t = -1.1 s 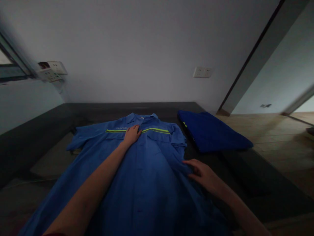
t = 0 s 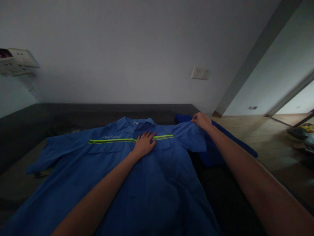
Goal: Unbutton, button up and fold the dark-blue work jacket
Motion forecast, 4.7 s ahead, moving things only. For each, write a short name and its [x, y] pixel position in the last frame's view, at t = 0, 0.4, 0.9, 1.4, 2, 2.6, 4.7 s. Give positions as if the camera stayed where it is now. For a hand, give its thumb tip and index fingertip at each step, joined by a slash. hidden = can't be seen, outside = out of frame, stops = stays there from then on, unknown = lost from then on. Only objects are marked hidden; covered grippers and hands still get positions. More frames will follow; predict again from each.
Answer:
blue short-sleeved work jacket with yellow stripe: [130, 173] [130, 173] [131, 171] [131, 168] [130, 172] [132, 177] [134, 194]
left hand: [156, 140]/[156, 133] [157, 143]/[157, 134] [157, 142]/[158, 134] [158, 142]/[157, 135] [158, 143]/[158, 135] [158, 143]/[158, 135] [204, 179]/[210, 175]
right hand: [192, 121]/[193, 121] [184, 123]/[183, 123] [159, 126]/[160, 124] [160, 120]/[162, 121] [198, 131]/[201, 137] [204, 143]/[209, 148] outside

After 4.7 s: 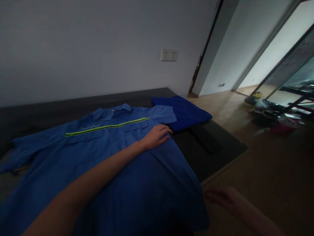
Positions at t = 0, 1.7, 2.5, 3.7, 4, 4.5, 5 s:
blue short-sleeved work jacket with yellow stripe: [115, 159] [115, 160] [123, 154] [123, 155] [125, 156] [124, 156] [121, 159]
left hand: [169, 137]/[173, 134] [72, 189]/[87, 174] [117, 121]/[119, 120] [109, 120]/[112, 118] [113, 123]/[111, 119] [112, 123]/[111, 118] [111, 132]/[113, 125]

